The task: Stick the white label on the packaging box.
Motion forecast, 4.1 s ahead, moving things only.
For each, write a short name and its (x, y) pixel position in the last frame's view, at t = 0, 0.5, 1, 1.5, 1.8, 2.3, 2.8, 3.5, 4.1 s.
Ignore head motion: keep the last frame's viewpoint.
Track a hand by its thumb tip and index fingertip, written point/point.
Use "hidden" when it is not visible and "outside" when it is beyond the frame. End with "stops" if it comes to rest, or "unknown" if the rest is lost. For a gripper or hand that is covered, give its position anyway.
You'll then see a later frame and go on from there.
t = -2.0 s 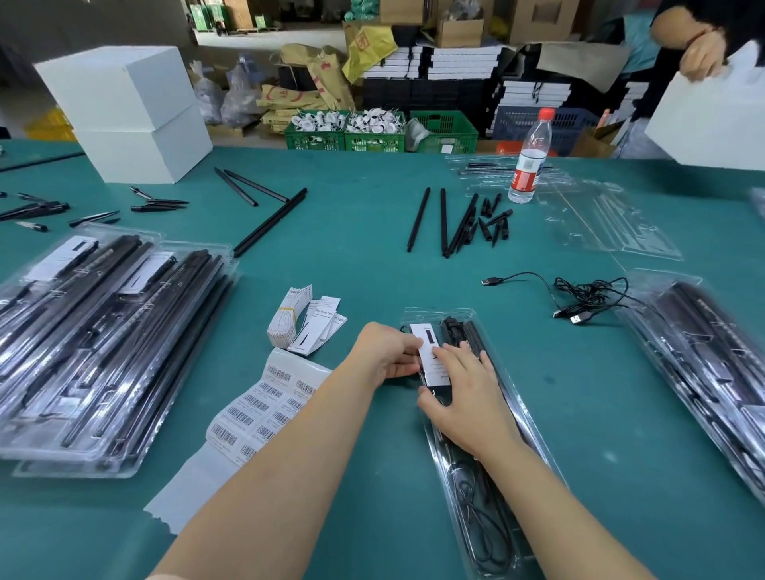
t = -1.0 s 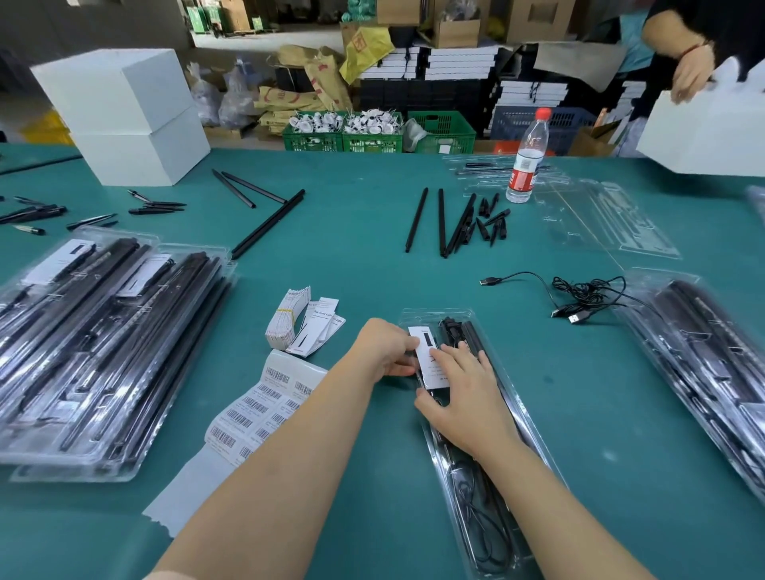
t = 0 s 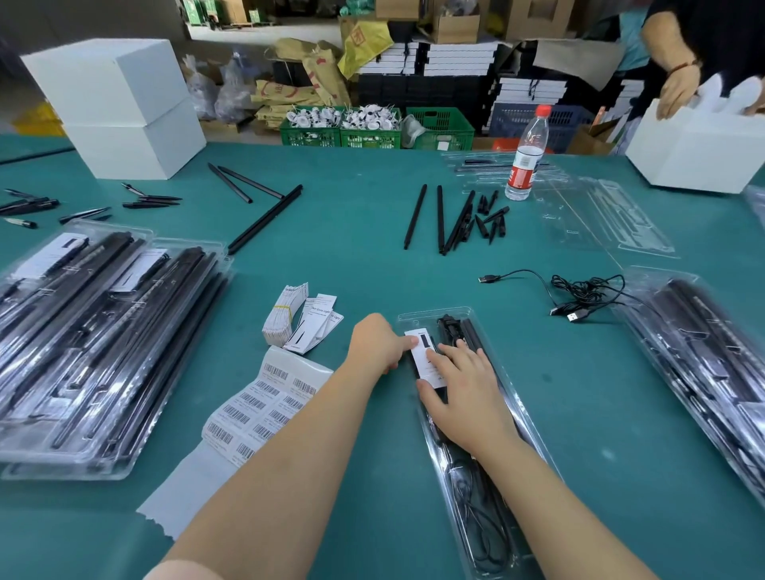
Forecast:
clear plastic package of black rods: (482, 446) (476, 441) (471, 445) (468, 422) (461, 414) (452, 426) (453, 427) (453, 430) (425, 383)
white label card: (426, 358) (425, 358) (421, 358) (426, 351) (419, 348) (413, 362) (414, 365) (413, 369) (409, 304)
left hand: (413, 337)/(393, 340) (414, 336)/(401, 341) (405, 338)/(399, 333) (412, 325)/(413, 320) (407, 309)/(401, 318) (405, 310)/(413, 321) (412, 315)/(413, 326) (408, 316)/(405, 334) (402, 295)/(428, 302)
right hand: (422, 379)/(429, 351) (418, 382)/(427, 347) (410, 381)/(424, 346) (421, 305)/(429, 288) (415, 297)/(418, 297) (405, 310)/(400, 312) (407, 311)/(413, 321) (410, 319)/(408, 322) (394, 240)/(400, 259)

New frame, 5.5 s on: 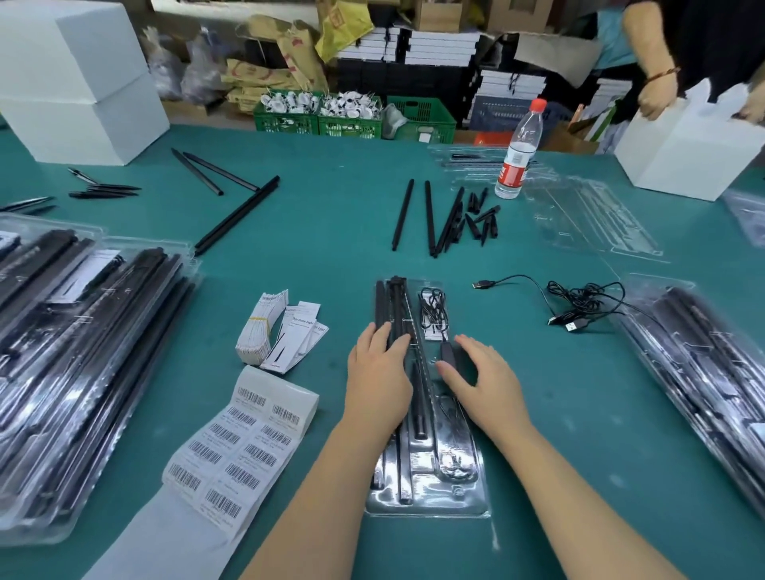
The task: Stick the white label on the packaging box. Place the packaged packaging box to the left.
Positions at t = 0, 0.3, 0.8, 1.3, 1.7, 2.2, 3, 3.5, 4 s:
sheet of barcode stickers: (215, 478) (215, 478) (215, 478) (274, 469) (261, 481) (263, 485) (258, 495) (259, 497) (260, 486)
small white barcode sticker: (286, 415) (286, 415) (286, 415) (301, 382) (300, 388) (308, 389) (302, 393) (303, 359) (393, 385)
left hand: (391, 361)/(403, 328) (396, 349)/(405, 326) (284, 387)/(311, 373) (285, 347)/(303, 349) (288, 353)/(303, 349) (310, 391)/(321, 379) (292, 387)/(298, 391) (292, 352)/(288, 345) (386, 378)/(383, 367)
right hand: (440, 359)/(453, 335) (433, 368)/(446, 342) (448, 347)/(443, 342) (317, 398)/(328, 351) (317, 406)/(307, 393) (319, 403)/(319, 380) (324, 401)/(306, 395) (324, 398)/(305, 400) (407, 408)/(401, 418)

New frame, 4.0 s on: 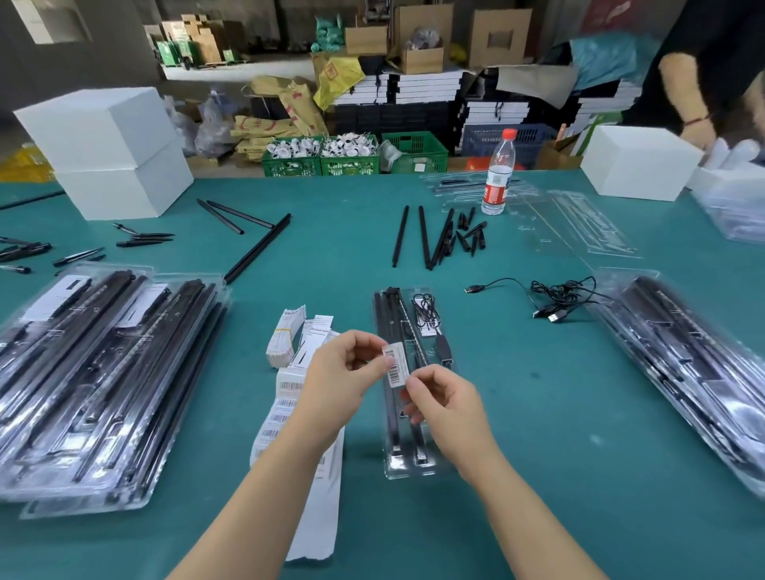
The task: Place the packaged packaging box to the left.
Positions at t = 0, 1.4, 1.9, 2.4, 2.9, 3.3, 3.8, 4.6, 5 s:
clear plastic package of black rods: (416, 373) (416, 373) (416, 373) (416, 373) (416, 373) (421, 375) (426, 368) (195, 294) (132, 365)
white label card: (427, 316) (427, 316) (427, 316) (427, 316) (427, 316) (427, 315) (431, 312) (216, 229) (155, 302)
small white barcode sticker: (396, 365) (457, 410) (457, 409) (456, 414) (456, 414) (456, 412) (462, 410) hidden hidden
left hand: (389, 360)/(386, 350) (455, 407)/(445, 398) (458, 409)/(452, 388) (467, 391)/(442, 375) (466, 418)/(443, 373) (398, 353)/(391, 353) (394, 356)/(390, 362) (221, 333)/(246, 255) (181, 377)/(189, 316)
right hand: (408, 382)/(403, 390) (468, 418)/(467, 382) (465, 416)/(468, 381) (478, 417)/(470, 382) (478, 417)/(459, 386) (468, 413)/(457, 386) (470, 414)/(463, 387) (471, 421)/(468, 394) (470, 425)/(464, 402)

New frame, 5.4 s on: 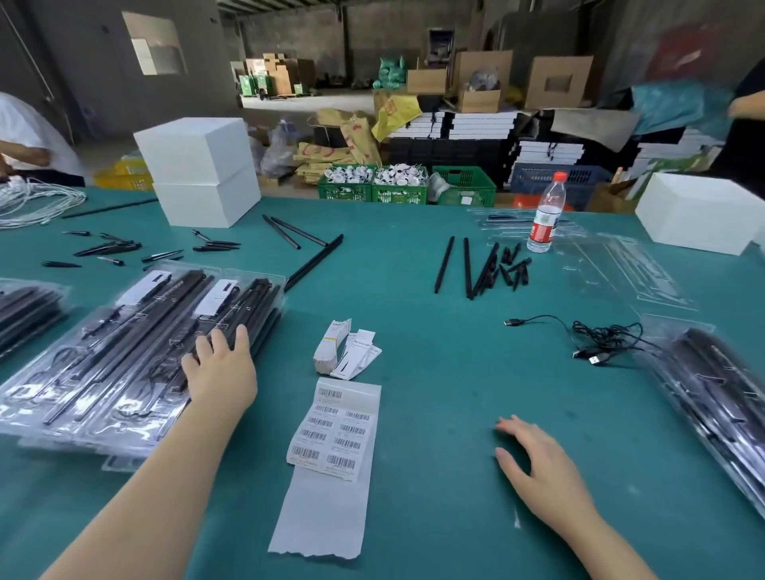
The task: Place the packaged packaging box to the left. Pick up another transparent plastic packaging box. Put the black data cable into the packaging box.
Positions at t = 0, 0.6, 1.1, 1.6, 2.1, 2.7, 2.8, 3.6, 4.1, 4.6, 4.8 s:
clear plastic package of black rods: (729, 401) (729, 401) outside (676, 372) (584, 314) (523, 355) (521, 357) (538, 452) stops
black data cable: (605, 343) (605, 343) (605, 343) (590, 319) (478, 276) (455, 355) (449, 358) (417, 380) (426, 359) (445, 363) (441, 369)
left hand: (237, 368)/(234, 324) (443, 402)/(435, 397) (433, 396)/(439, 392) (432, 397)/(441, 386) (455, 368)/(412, 326) (448, 316)/(473, 337) (454, 324)/(478, 351) (412, 356)/(414, 361) (429, 337)/(432, 335) (412, 349)/(411, 348) (422, 350)/(423, 350)
right hand: (499, 452)/(493, 430) (663, 386)/(703, 363) (695, 414)/(717, 395) (650, 340)/(640, 330) (575, 308)/(561, 263) (518, 362)/(504, 312) (517, 361)/(502, 315) (475, 426)/(479, 390) (419, 369)/(420, 373) (436, 360)/(431, 375) (432, 366)/(434, 386)

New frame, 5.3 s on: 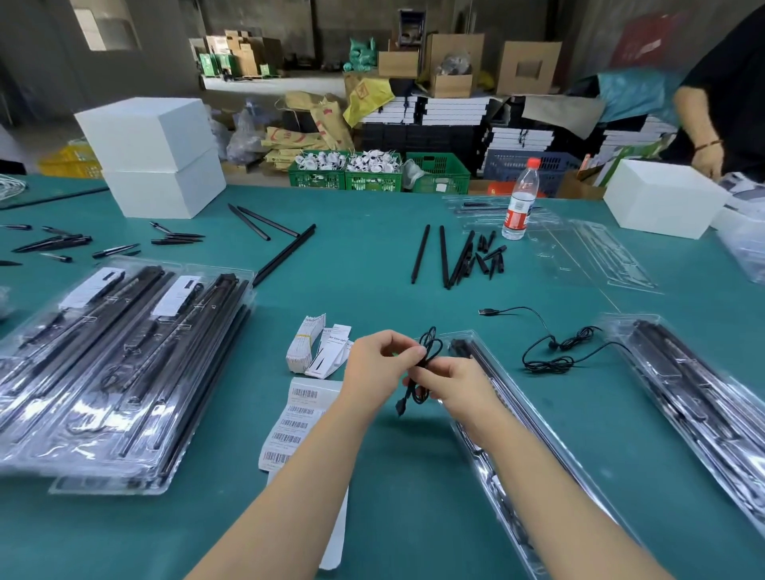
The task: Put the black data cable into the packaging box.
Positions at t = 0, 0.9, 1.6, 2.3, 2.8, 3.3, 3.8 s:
black data cable: (422, 365) (424, 369) (427, 362) (417, 379) (421, 395) (428, 402) (431, 404)
left hand: (422, 349)/(418, 352) (405, 370)/(421, 370) (424, 372)/(418, 368) (403, 392)/(399, 389) (400, 397)/(402, 391) (391, 402)/(402, 401) (415, 397)/(415, 391)
right hand: (408, 366)/(407, 378) (420, 378)/(412, 381) (424, 361)/(416, 370) (435, 409)/(451, 364) (445, 397)/(453, 364) (457, 416)/(442, 375) (459, 414)/(445, 376)

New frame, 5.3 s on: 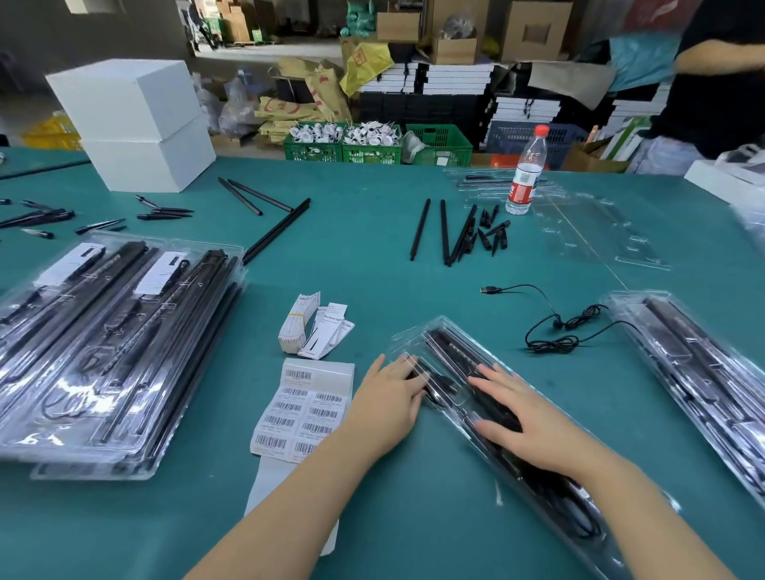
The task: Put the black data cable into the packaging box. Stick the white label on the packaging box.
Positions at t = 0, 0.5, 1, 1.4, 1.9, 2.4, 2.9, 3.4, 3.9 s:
clear plastic package of black rods: (520, 433) (522, 436) (522, 436) (521, 436) (508, 440) (502, 434) stops
black data cable: (433, 384) (430, 376) (429, 371) (429, 368) (429, 358) (433, 351) stops
white label card: (325, 331) (325, 331) (325, 331) (325, 331) (325, 331) (330, 324) (334, 318) (400, 356) (425, 362)
left hand: (420, 384)/(429, 369) (416, 382)/(419, 389) (404, 367)/(402, 368) (406, 358)/(385, 348) (410, 363)/(412, 362) (322, 330)/(329, 329) (311, 333)/(317, 321) (385, 348)/(389, 352) (412, 351)/(425, 358)
right hand: (473, 422)/(466, 375) (470, 428)/(464, 377) (469, 427)/(459, 384) (465, 417)/(456, 383) (433, 413)/(431, 370) (429, 407)/(430, 363) (436, 403)/(436, 360) (440, 398)/(437, 357) (443, 396)/(437, 357)

